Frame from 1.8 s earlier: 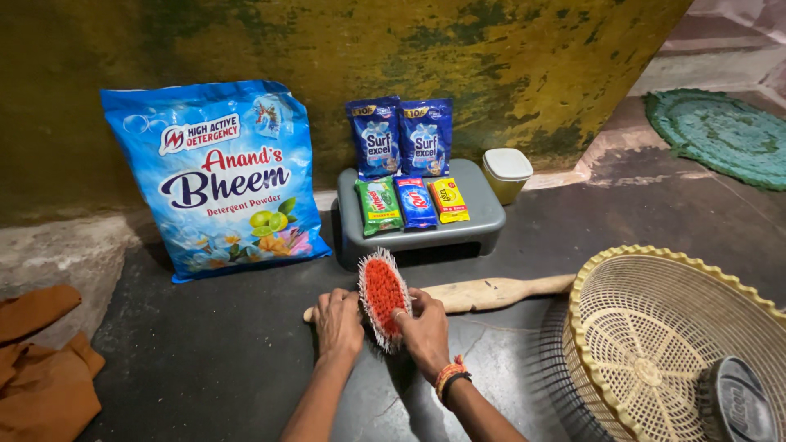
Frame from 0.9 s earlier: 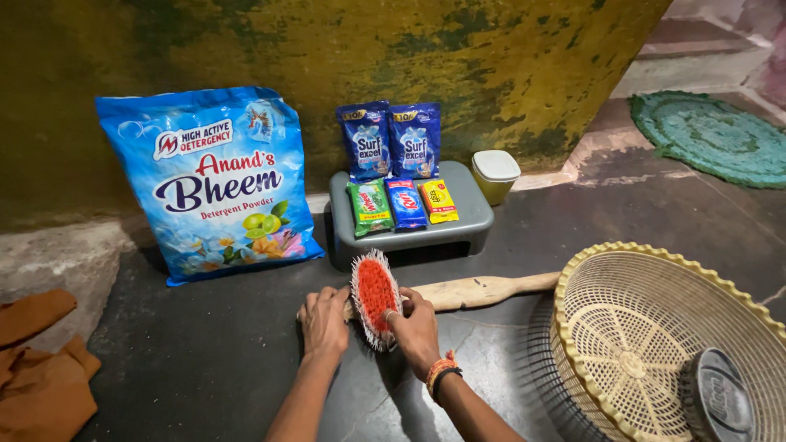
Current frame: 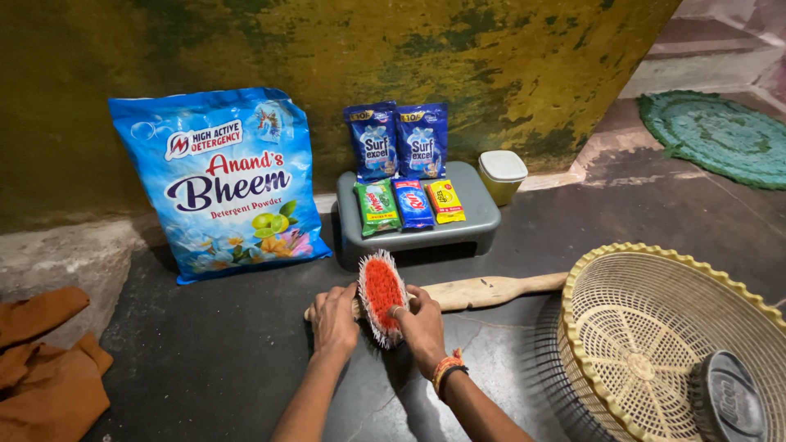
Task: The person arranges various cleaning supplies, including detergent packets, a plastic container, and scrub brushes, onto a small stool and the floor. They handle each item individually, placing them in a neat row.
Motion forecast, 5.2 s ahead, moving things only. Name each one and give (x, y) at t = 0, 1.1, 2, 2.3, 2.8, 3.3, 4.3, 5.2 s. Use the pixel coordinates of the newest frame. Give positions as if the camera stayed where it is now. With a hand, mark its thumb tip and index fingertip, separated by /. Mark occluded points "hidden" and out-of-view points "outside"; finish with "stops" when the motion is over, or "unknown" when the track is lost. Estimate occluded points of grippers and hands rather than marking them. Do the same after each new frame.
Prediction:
blue-bristled scrub brush with grey back: (733, 397) (733, 397) (733, 397) (733, 397) (733, 397) (733, 397) (745, 372) (734, 369)
left hand: (347, 318)/(355, 281) (353, 315)/(358, 281) (345, 319)/(352, 275) (344, 320)/(352, 276) (351, 296)/(348, 267) (433, 280)/(439, 261) (682, 347)/(695, 334) (693, 354)/(698, 341)
right hand: (393, 309)/(410, 288) (393, 311)/(400, 295) (387, 318)/(408, 292) (387, 319)/(407, 292) (411, 314)/(429, 283) (503, 307)/(501, 280) (702, 395)/(753, 364) (698, 382)/(769, 356)

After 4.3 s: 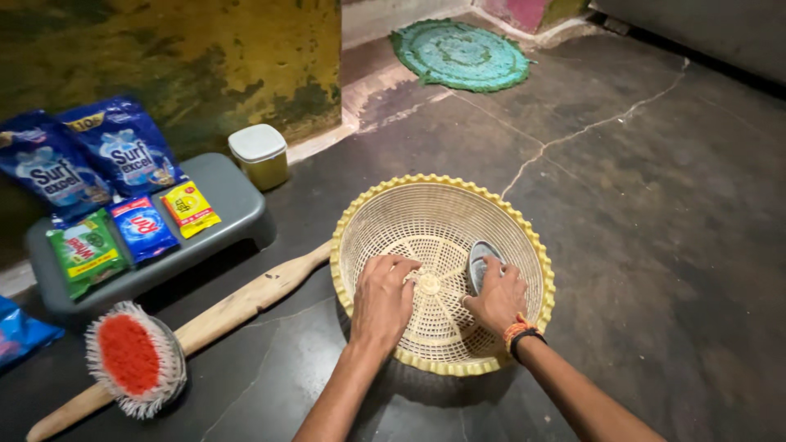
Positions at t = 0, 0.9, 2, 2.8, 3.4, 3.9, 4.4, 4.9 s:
blue-bristled scrub brush with grey back: (485, 268) (478, 269) (466, 274) (453, 267) (441, 268) (421, 272) (376, 253) (291, 276)
left hand: (411, 282)/(417, 265) (429, 280)/(431, 266) (424, 259)/(413, 255) (415, 251)/(441, 267) (403, 250)/(430, 254) (386, 250)/(415, 249) (333, 236)/(369, 230) (246, 264)/(281, 251)
right hand: (464, 302)/(489, 258) (459, 293)/(495, 247) (470, 259)/(457, 268) (484, 267)/(438, 275) (471, 267)/(446, 272) (447, 256)/(441, 253) (422, 266)/(435, 239) (351, 322)/(338, 292)

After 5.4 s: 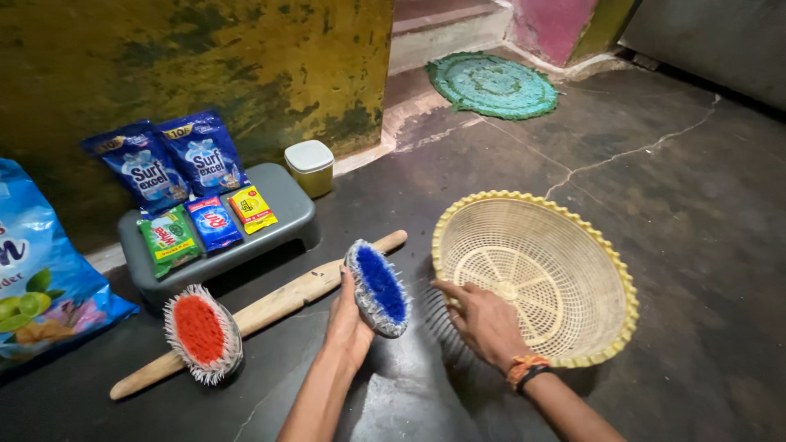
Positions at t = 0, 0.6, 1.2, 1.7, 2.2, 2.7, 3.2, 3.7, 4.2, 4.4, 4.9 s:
blue-bristled scrub brush with grey back: (377, 287) (381, 288) (299, 288) (243, 307) (204, 326) (237, 345) (290, 307) (296, 285) (302, 284) stops
cream plastic basket with yellow rim: (533, 280) (596, 281) (528, 269) stops
left hand: (343, 270)/(372, 267) (345, 267)/(376, 265) (263, 274)/(300, 273) (210, 291)/(250, 290) (160, 303)/(207, 300) (196, 305)/(235, 309) (259, 288)/(285, 295) (268, 320)/(256, 295) (259, 341)/(259, 307) (260, 337)/(260, 305) (263, 333)/(260, 299)
right hand: (451, 308)/(438, 284) (476, 284)/(482, 254) (279, 347)/(314, 272) (219, 370)/(252, 287) (172, 362)/(209, 287) (243, 293)/(235, 286) (261, 333)/(281, 269) (279, 315)/(304, 258) (291, 309)/(312, 256) stops

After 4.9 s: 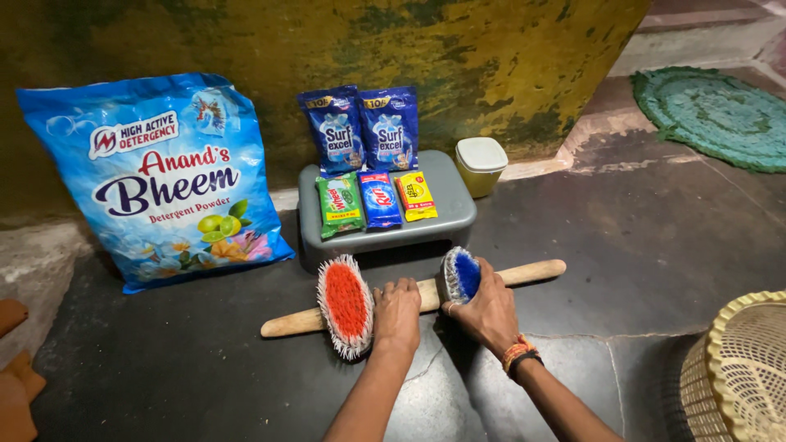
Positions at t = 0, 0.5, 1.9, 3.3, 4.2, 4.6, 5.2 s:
blue-bristled scrub brush with grey back: (461, 284) (461, 281) (459, 283) (463, 280) (411, 279) (412, 282) (418, 283)
left hand: (404, 314)/(409, 280) (403, 317)/(415, 273) (400, 319)/(400, 290) (377, 315)/(314, 269) (392, 312)/(368, 258) (337, 287)/(326, 256) (314, 322)/(323, 297)
right hand: (446, 303)/(481, 255) (444, 302)/(481, 263) (442, 305)/(476, 264) (441, 299)/(484, 263) (393, 299)/(436, 255) (396, 303)/(437, 256) (399, 304)/(444, 258)

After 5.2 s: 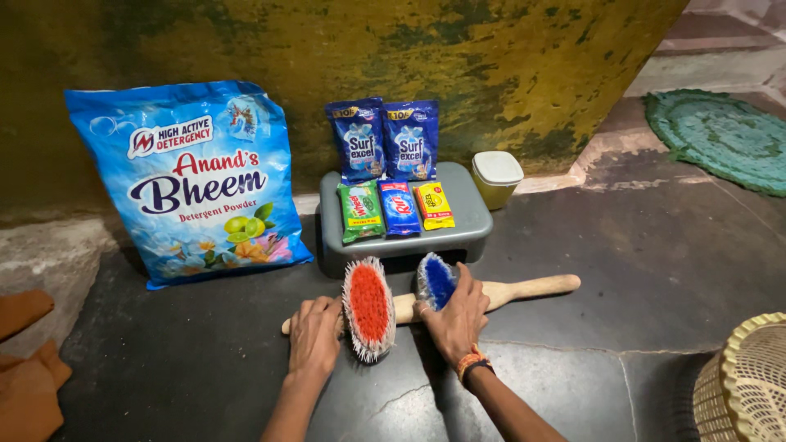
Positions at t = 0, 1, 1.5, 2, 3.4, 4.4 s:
red and white scrub brush: (368, 307) (368, 307) (368, 307) (376, 293) stops
blue-bristled scrub brush with grey back: (437, 286) (444, 282) (444, 282) (445, 282) stops
left hand: (335, 320)/(344, 296) (341, 317)/(349, 283) (339, 322)/(345, 275) (404, 308)/(338, 265) stops
right hand: (418, 306)/(463, 263) (421, 302)/(467, 257) (422, 305)/(467, 258) (428, 309)/(472, 260) (433, 304)/(478, 261) (435, 307)/(477, 261)

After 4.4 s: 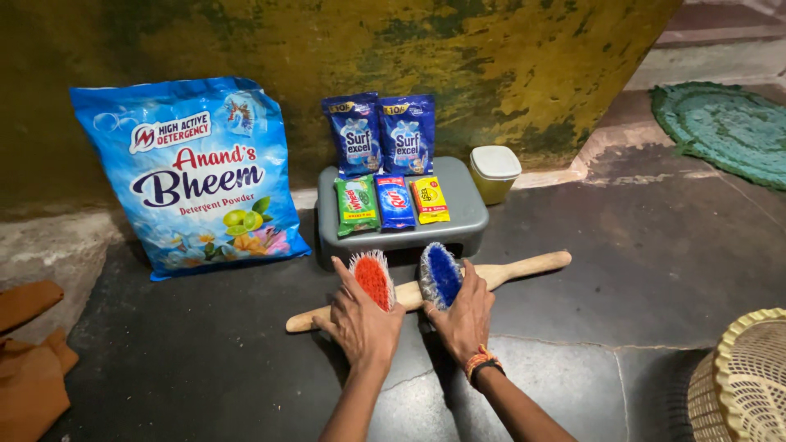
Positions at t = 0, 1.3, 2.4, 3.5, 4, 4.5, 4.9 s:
left hand: (397, 305)/(332, 261) (396, 312)/(341, 270) (371, 245)/(349, 211) (341, 252)/(319, 229) (352, 300)/(316, 279) (374, 328)/(324, 293) (375, 335)/(339, 301)
right hand: (427, 305)/(469, 259) (441, 291)/(466, 268) (379, 248)/(392, 213) (453, 250)/(462, 229) (451, 294)/(470, 262) (439, 331)/(468, 281) (439, 332)/(467, 283)

